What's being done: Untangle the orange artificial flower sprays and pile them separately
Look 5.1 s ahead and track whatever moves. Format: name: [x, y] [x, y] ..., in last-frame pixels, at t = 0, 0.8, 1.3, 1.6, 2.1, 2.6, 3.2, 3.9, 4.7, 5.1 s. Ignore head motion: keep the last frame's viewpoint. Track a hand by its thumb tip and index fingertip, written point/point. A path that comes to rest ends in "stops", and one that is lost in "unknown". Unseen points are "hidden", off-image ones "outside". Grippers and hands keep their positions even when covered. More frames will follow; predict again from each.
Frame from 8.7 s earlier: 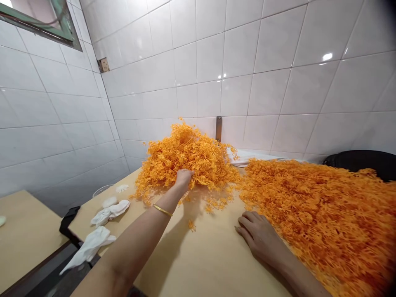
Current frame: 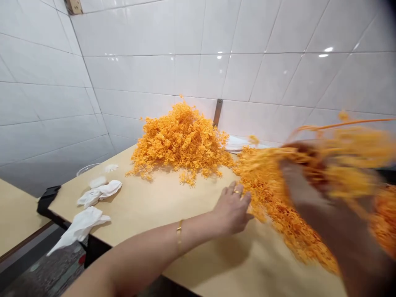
orange artificial flower spray: hidden [206, 196] [200, 192] [206, 159] [210, 175] [210, 187] [202, 192] [210, 196] [285, 200] hidden
left hand: [255, 219]/[251, 198] [203, 192]/[199, 179] [194, 175]/[186, 181] [199, 132]/[201, 140] [186, 155]/[193, 155] [189, 160]/[195, 161] [191, 163]/[193, 161] [201, 161]/[208, 162] [174, 156]/[174, 158] [196, 160]/[197, 148]
right hand: [266, 164]/[262, 156] [236, 216]/[232, 203] [252, 202]/[249, 197] [230, 194]/[228, 185] [234, 184]/[231, 190] [229, 199]/[234, 207] [219, 208]/[212, 205] [208, 190]/[208, 183] [293, 174]/[283, 173] [261, 181]/[251, 185]

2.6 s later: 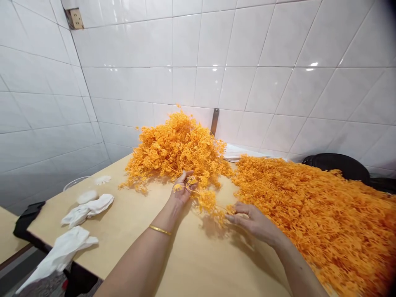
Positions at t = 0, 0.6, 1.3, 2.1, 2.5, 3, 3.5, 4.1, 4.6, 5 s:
orange artificial flower spray: [209, 200] [201, 206] [209, 211] [289, 218] hidden hidden hidden hidden hidden hidden
orange artificial flower spray: hidden hidden hidden hidden hidden [233, 224] [227, 222] [224, 231] [235, 239] [235, 242]
left hand: [186, 171]/[192, 172] [189, 174]/[190, 172] [199, 173]/[207, 174] [171, 166]/[171, 168] [193, 173]/[194, 160] [234, 202]/[230, 198] [222, 184]/[223, 185] [222, 185]/[223, 185] [242, 208]/[247, 207] [234, 199]/[231, 198]
right hand: [229, 214]/[235, 223] [219, 224]/[211, 221] [207, 204]/[206, 197] [296, 189]/[285, 187] [262, 196]/[252, 200] [215, 226]/[216, 225] [235, 198]/[234, 193] [234, 213]/[229, 209] [246, 205]/[246, 200] [258, 195]/[260, 188]

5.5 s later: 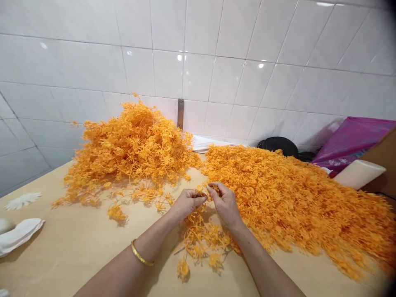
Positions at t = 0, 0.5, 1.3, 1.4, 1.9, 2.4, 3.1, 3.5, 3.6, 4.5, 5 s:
orange artificial flower spray: [204, 235] [204, 236] [208, 237] [208, 238] [204, 231] [208, 233] [207, 237] [210, 234] [210, 234] [213, 252] [213, 258]
left hand: [210, 198]/[209, 201] [207, 193]/[206, 199] [217, 196]/[215, 203] [216, 197]/[212, 205] [200, 187]/[197, 196] [212, 193]/[209, 202] [214, 195]/[209, 204] [206, 191]/[205, 197] [205, 190]/[204, 195] [211, 201]/[209, 208] [216, 207]/[210, 213]
right hand: [209, 187]/[208, 189] [212, 185]/[214, 194] [227, 178]/[223, 188] [229, 177]/[227, 188] [226, 178]/[225, 181] [218, 182]/[222, 196] [227, 177]/[229, 191] [228, 178]/[225, 177] [218, 181]/[214, 183] [246, 173]/[246, 181] [205, 195]/[207, 199]

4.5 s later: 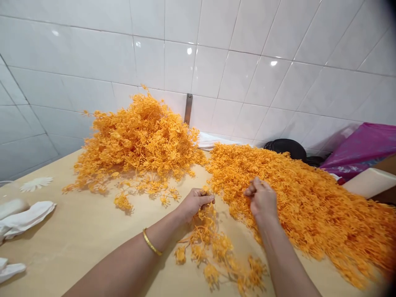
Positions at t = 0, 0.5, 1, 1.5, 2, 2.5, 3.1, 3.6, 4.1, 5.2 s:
left hand: [217, 198]/[214, 204] [222, 204]/[216, 210] [215, 195]/[212, 200] [210, 191]/[204, 189] [214, 191]/[208, 192] [201, 182]/[201, 184] [201, 180]/[202, 185] [214, 197]/[212, 193] [212, 193]/[206, 190] [200, 180]/[199, 185]
right hand: [254, 173]/[253, 181] [212, 192]/[213, 196] [260, 177]/[261, 173] [212, 188]/[212, 193] [240, 178]/[241, 188] [225, 184]/[222, 187] [201, 202]/[198, 206] [222, 183]/[221, 188] [210, 192]/[211, 200] [205, 195]/[209, 205]

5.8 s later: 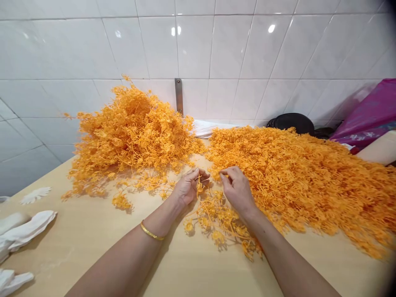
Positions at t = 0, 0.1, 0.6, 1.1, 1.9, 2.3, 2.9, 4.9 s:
orange artificial flower spray: [222, 220] [221, 223] [221, 224] [222, 227] [223, 228] [217, 220] [211, 231] [224, 224]
left hand: [201, 170]/[203, 174] [203, 170]/[206, 174] [214, 180]/[213, 180] [210, 177]/[207, 179] [202, 171]/[202, 173] [195, 167]/[198, 171] [199, 165]/[203, 172] [218, 177]/[216, 179]
right hand: [221, 175]/[218, 176] [211, 180]/[210, 185] [211, 187]/[214, 190] [212, 179]/[215, 180] [212, 177]/[213, 186] [240, 169]/[240, 159] [209, 193]/[207, 180] [222, 167]/[225, 174]

